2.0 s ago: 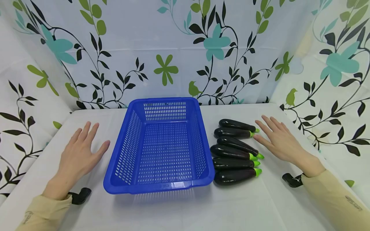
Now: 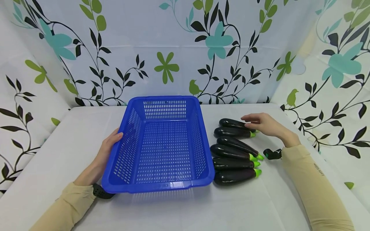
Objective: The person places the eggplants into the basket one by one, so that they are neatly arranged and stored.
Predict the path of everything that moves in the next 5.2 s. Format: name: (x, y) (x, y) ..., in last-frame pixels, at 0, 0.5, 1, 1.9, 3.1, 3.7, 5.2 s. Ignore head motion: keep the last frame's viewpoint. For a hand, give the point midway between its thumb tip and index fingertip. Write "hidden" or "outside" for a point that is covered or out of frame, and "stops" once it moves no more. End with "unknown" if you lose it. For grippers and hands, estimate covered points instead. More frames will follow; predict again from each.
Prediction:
dark purple eggplant: (236, 124) (237, 124) (237, 124) (239, 122) (220, 107) (201, 104) (160, 107)
right hand: (240, 122) (240, 124) (240, 124) (242, 121) (225, 107) (206, 102) (162, 103)

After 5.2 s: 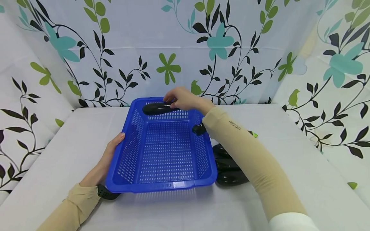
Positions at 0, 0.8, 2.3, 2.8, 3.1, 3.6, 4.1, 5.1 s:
dark purple eggplant: (162, 108) (163, 116) (167, 122) stops
right hand: (165, 104) (165, 113) (170, 119) (169, 117) (168, 116) (167, 114) (163, 110) (180, 107)

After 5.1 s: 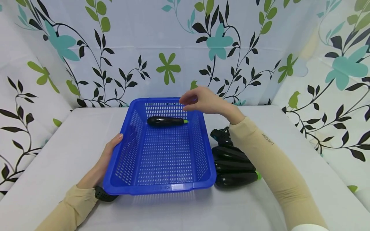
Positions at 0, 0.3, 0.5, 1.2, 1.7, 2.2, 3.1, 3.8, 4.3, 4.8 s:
right hand: (179, 106) (188, 108) (195, 111) (222, 124) (230, 129) (234, 130) (235, 134) stops

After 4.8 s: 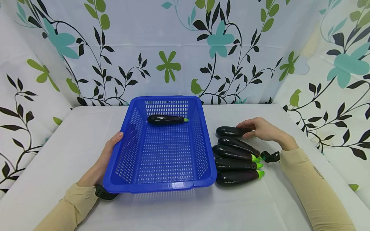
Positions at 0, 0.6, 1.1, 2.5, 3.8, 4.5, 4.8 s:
dark purple eggplant: (235, 132) (234, 129) (233, 125) (218, 110) (191, 112) (184, 112) (181, 111)
right hand: (236, 132) (235, 129) (235, 125) (220, 111) (194, 112) (187, 110) (184, 110)

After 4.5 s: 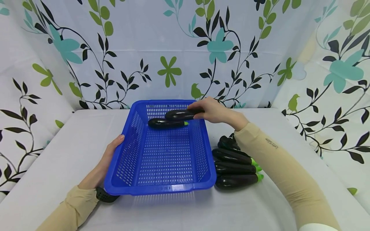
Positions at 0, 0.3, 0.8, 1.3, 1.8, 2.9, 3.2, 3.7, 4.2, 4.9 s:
dark purple eggplant: (184, 115) (181, 114) (170, 114) (163, 118) (161, 123) (164, 131) stops
right hand: (187, 114) (184, 113) (172, 112) (164, 116) (161, 121) (164, 129) (165, 131) (165, 130) (165, 127) (165, 126)

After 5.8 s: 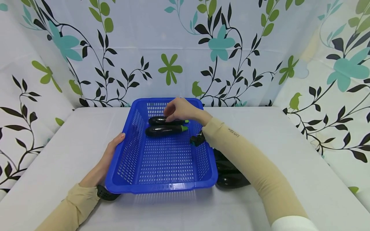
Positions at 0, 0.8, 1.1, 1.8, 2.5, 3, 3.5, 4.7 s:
right hand: (163, 118) (169, 111) (174, 110) (192, 108) (215, 125) (230, 135) (238, 142) (238, 145)

